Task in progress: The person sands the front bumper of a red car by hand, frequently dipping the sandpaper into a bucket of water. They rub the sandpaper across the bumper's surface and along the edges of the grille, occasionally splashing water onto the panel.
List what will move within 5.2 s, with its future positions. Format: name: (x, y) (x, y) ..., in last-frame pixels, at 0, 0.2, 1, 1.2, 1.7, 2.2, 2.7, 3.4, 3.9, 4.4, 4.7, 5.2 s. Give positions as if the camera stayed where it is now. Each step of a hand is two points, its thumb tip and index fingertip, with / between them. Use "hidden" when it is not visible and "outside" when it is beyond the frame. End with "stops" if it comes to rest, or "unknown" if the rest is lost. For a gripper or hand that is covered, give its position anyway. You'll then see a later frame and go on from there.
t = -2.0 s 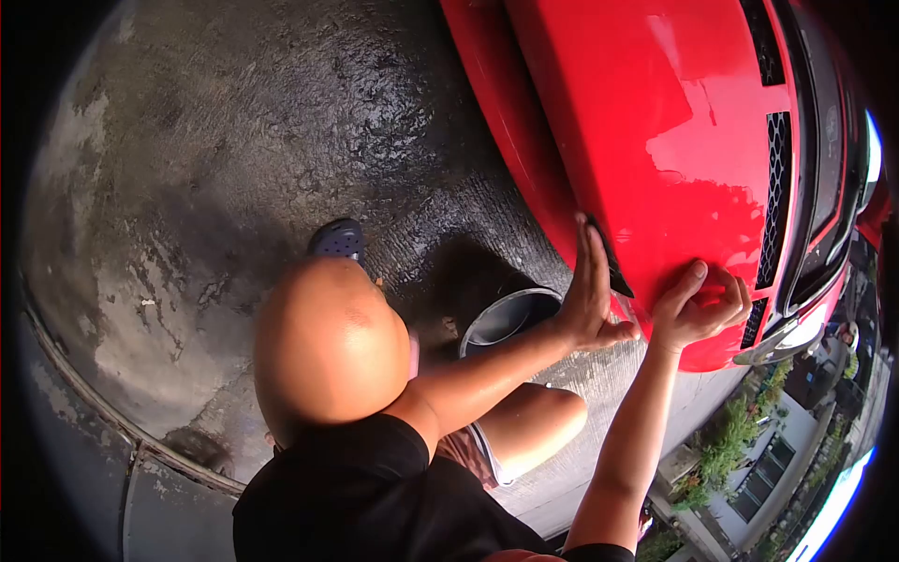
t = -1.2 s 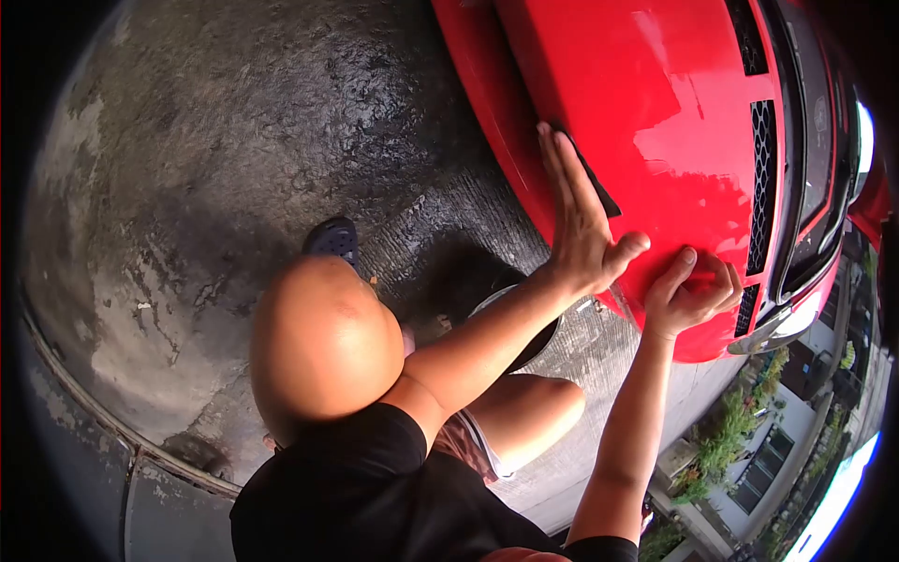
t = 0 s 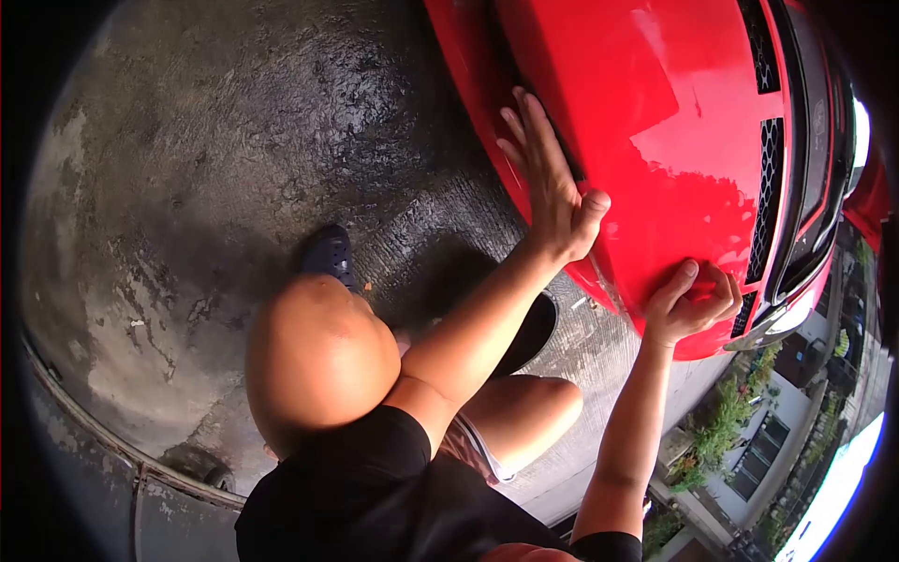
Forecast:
dark folded sandpaper: (567, 149) (592, 226) (588, 224) (596, 234) (570, 107) (606, 245) (587, 211) (586, 226) (577, 193) (581, 237) (583, 235) (564, 119)
left hand: (621, 244)/(535, 137) (628, 279)/(554, 168) (619, 295)/(555, 193) (627, 283)/(557, 169) (643, 248)/(547, 101) (648, 302)/(573, 185) (649, 280)/(575, 187) (643, 264)/(563, 167) (637, 266)/(556, 154) (619, 310)/(566, 209) (623, 303)/(566, 200) (639, 238)/(558, 120)
right hand: (691, 259)/(713, 267) (693, 259)/(712, 268) (692, 259)/(715, 268) (692, 263)/(715, 274) (693, 258)/(716, 270) (675, 288)/(696, 293) (507, 301)/(495, 299) (728, 281)/(768, 258) (729, 285)/(766, 264) stops

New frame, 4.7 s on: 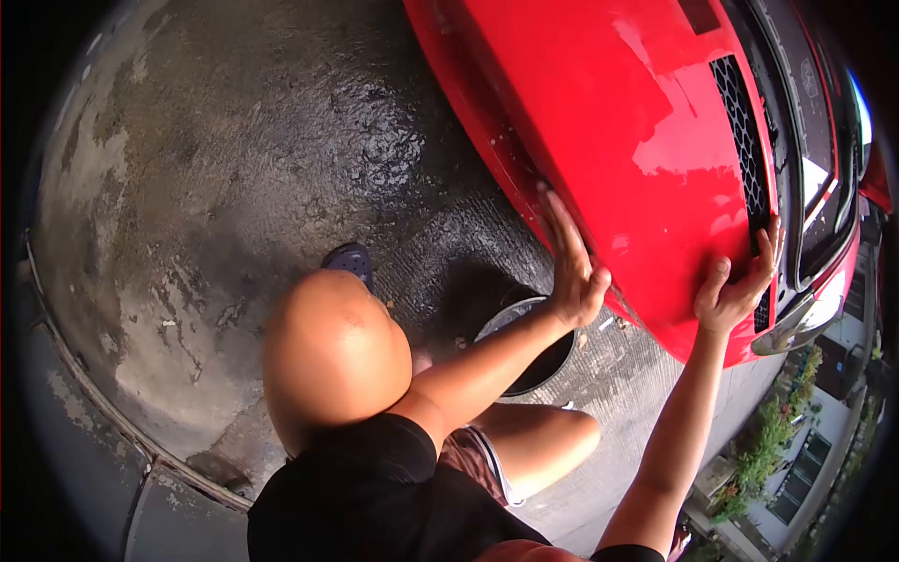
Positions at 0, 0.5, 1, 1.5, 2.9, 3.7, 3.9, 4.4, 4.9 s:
dark folded sandpaper: (567, 222) (521, 108) (578, 215) (594, 257) hidden (708, 365) (697, 206) (707, 173) (716, 250)
left hand: (610, 281)/(547, 190) (603, 201)/(516, 110) (628, 249)/(561, 188) (577, 294)/(561, 254) (638, 296)/(580, 243) (625, 219)/(547, 167) (616, 229)/(547, 167) (611, 212)/(541, 153) (564, 111)/(499, 90)
right hand: (727, 253)/(766, 228) (725, 253)/(763, 227) (726, 248)/(764, 227) (598, 335)/(629, 318) (498, 325)/(505, 325) (714, 350)/(745, 340) (657, 225)/(712, 195) (672, 224)/(711, 174) (679, 280)/(711, 231)

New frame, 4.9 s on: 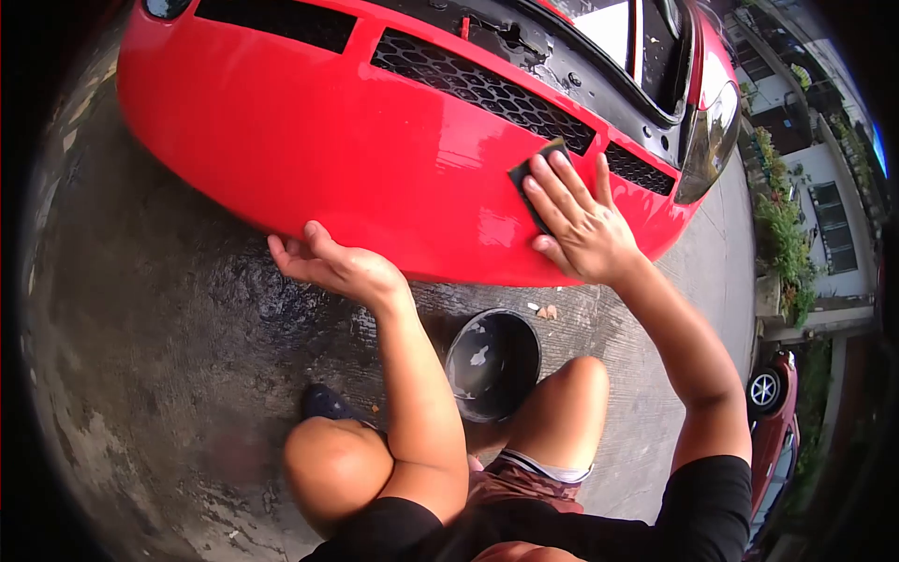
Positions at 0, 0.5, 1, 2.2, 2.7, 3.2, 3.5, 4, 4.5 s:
dark folded sandpaper: (542, 183) (554, 192) (498, 174) (482, 171) (227, 87) (513, 185) (249, 129) (282, 193) (502, 302)
left hand: (309, 223)/(276, 233) (303, 209)/(269, 229) (298, 210)/(268, 228) (256, 246)/(236, 234) (199, 198)/(211, 197) (191, 188)/(240, 186) (187, 194)/(242, 188) (205, 211)/(277, 189) (233, 196)/(207, 202)
right hand: (528, 240)/(520, 175) (530, 242)/(513, 177) (486, 239)/(460, 174) (470, 236)/(475, 165) (214, 161)/(202, 90) (463, 241)/(486, 171) (261, 218)/(233, 146) (306, 266)/(265, 210) (505, 349)/(483, 306)

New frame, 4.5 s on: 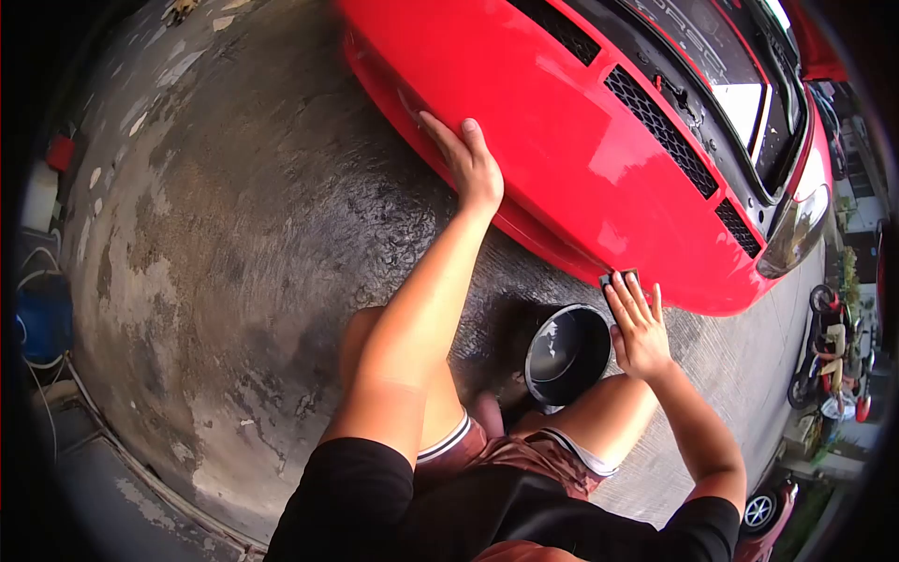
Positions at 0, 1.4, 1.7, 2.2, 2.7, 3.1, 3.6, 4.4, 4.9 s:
dark folded sandpaper: (621, 287) (583, 231) (633, 246) (532, 10) (555, 27) (552, 40) (543, 38) outside (494, 5)
left hand: (470, 120)/(423, 116) (527, 141)/(452, 140) (522, 138)/(453, 145) (530, 151)/(456, 151) stops
right hand: (610, 325)/(608, 284) (579, 230)/(583, 211) (614, 231)/(630, 232) (527, 21)/(544, 12) (528, 19)/(551, 14) (539, 29)/(554, 24) (532, 20)/(547, 18) outside outside

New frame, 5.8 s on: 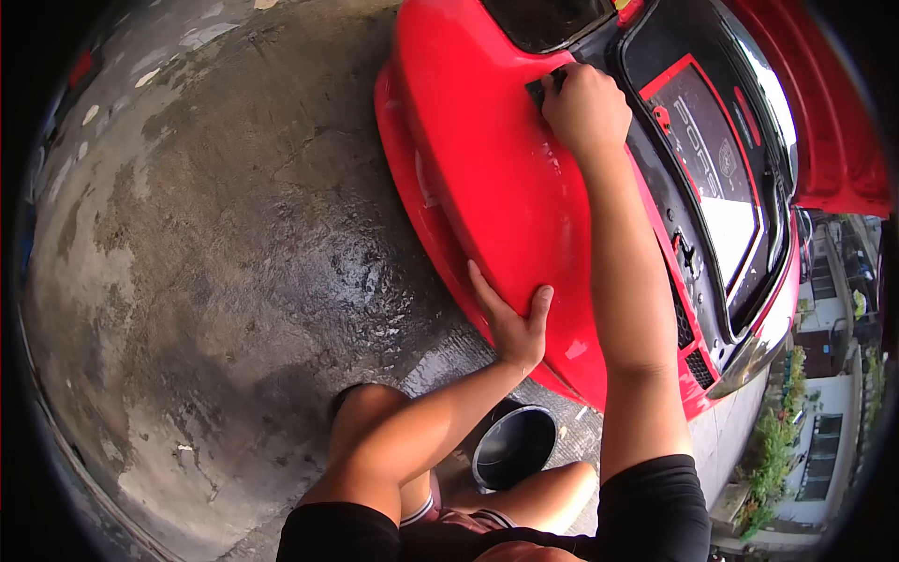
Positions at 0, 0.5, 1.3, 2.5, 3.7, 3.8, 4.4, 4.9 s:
dark folded sandpaper: (545, 89) (596, 186) (608, 199) (537, 97) (588, 192) (626, 291) (483, 439) (646, 383)
right hand: (555, 91)/(573, 99) (590, 149)/(604, 155) (616, 197)/(630, 198) (535, 92)/(551, 85) (585, 183)/(597, 177) (620, 281)/(633, 280) (488, 438)/(491, 429) (645, 391)/(654, 369)

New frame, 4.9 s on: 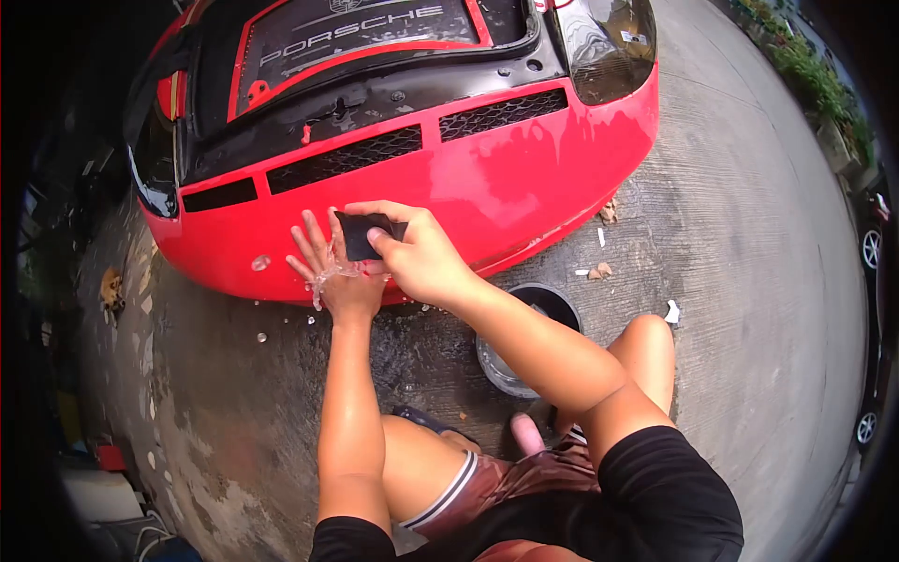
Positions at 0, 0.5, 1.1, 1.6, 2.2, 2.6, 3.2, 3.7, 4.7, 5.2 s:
dark folded sandpaper: (368, 236) (583, 169) (532, 182) (607, 136) (519, 180) (577, 146) (525, 171) (534, 143) (511, 148) (488, 156)
left hand: (378, 246)/(332, 210) (385, 232)/(334, 200) (386, 226)/(329, 201) (413, 211)/(332, 190) (570, 262)/(543, 216) (571, 274)/(543, 248) (554, 249)/(533, 230) (562, 324)/(547, 310) (564, 340)/(556, 315) (572, 329)/(563, 304)
right hand: (376, 241)/(357, 221) (573, 159)/(586, 161) (519, 199)/(540, 156) (560, 140)/(590, 119) (532, 173)/(555, 136) (576, 134)/(605, 115) (534, 183)/(536, 139) (532, 175)/(526, 126) (517, 180)/(516, 124) (492, 192)/(489, 133)

